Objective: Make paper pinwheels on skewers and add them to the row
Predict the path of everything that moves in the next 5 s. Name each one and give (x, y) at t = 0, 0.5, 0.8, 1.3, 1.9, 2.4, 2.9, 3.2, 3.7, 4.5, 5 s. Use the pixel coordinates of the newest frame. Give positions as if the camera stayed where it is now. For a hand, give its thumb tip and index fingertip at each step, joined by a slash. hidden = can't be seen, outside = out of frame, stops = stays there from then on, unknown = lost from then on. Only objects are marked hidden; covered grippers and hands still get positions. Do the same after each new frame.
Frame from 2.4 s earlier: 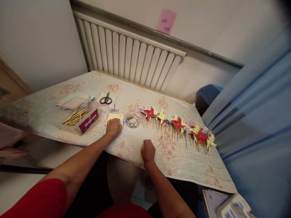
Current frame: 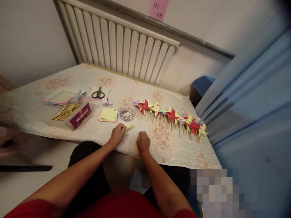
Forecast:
yellow paper square with diagonal slits: (129, 127) (133, 134) (131, 135) (131, 134) (131, 135) (133, 136) (135, 137) (136, 133) (134, 137) stops
left hand: (124, 127)/(124, 129) (128, 134)/(128, 135) (121, 133)/(122, 133) (121, 132)/(122, 134) (122, 134)/(122, 136) (122, 135)/(122, 137) (132, 137)/(134, 132) (132, 140)/(135, 133) (133, 139)/(135, 132) (131, 139)/(133, 132) (130, 139)/(132, 132)
right hand: (141, 135)/(139, 136) (141, 135)/(140, 135) (142, 135)/(140, 133) (141, 138)/(138, 135) (139, 140)/(136, 139) (141, 141)/(137, 141) (146, 140)/(142, 137) (129, 144)/(129, 134) (131, 144)/(136, 134) (135, 141)/(135, 132) (132, 144)/(136, 133)

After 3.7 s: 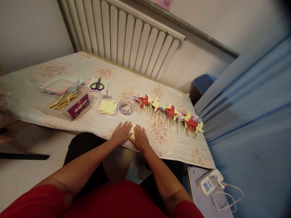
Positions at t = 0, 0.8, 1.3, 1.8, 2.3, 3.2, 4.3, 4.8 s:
left hand: (131, 133)/(133, 126) (130, 133)/(132, 126) (128, 133)/(130, 126) (122, 127)/(123, 120) (133, 132)/(135, 125) (131, 133)/(133, 126) (127, 132)/(130, 126) (122, 123)/(125, 118)

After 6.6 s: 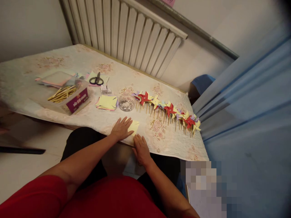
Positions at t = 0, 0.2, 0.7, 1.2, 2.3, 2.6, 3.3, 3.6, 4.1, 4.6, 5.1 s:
left hand: (133, 131)/(133, 121) (133, 131)/(133, 121) (132, 131)/(133, 122) (133, 131)/(133, 122) (126, 129)/(128, 121) (126, 129)/(128, 120) (121, 131)/(129, 120) unknown
right hand: (134, 147)/(134, 136) (134, 141)/(134, 130) (127, 134)/(130, 124) (129, 133)/(133, 124) (132, 132)/(134, 124) (132, 132)/(134, 124) (131, 133)/(134, 124) (131, 133)/(134, 124) (131, 134)/(135, 125) (137, 134)/(140, 127) (141, 134)/(140, 130)

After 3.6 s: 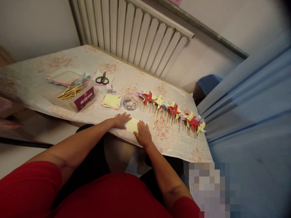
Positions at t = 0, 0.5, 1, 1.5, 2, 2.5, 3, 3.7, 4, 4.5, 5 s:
yellow paper square with diagonal slits: (132, 125) (133, 126) (135, 125) (135, 125) (135, 125) (135, 125) (136, 124) (140, 127) (141, 130) (141, 130) (144, 129)
right hand: (134, 132)/(137, 123) (134, 132)/(138, 124) (140, 133)/(143, 126) (144, 133)/(143, 129) (145, 133)/(143, 129) (145, 133)/(143, 129) (144, 133)/(143, 129) (147, 130)/(146, 128) (145, 130)/(144, 130) (145, 130)/(145, 127) (148, 128)/(148, 127)

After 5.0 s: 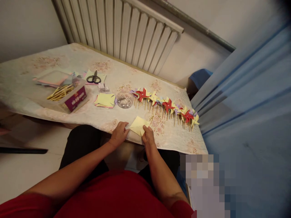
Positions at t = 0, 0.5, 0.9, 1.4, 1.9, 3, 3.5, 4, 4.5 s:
yellow paper square with diagonal slits: (139, 126) (136, 126) (134, 125) (134, 124) (134, 126) (133, 127) (133, 129) stops
left hand: (129, 130)/(129, 125) (130, 134)/(134, 131) (128, 133)/(131, 132) (131, 130)/(131, 132) (130, 129)/(128, 131) (129, 129)/(127, 131) (130, 130)/(127, 132) (130, 131)/(128, 133) (130, 132)/(129, 130)
right hand: (143, 125)/(143, 124) (139, 127)/(141, 126) (137, 127)/(139, 125) (135, 128)/(136, 124) (137, 128)/(137, 124) (137, 130)/(137, 127) (137, 130)/(137, 128) (135, 130)/(134, 129) (135, 130)/(135, 130)

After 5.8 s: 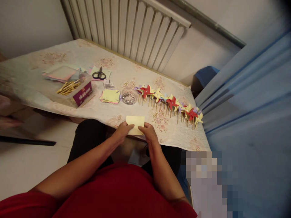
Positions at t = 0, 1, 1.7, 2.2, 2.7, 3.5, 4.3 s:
right hand: (138, 127)/(138, 125) (139, 132)/(137, 132) stops

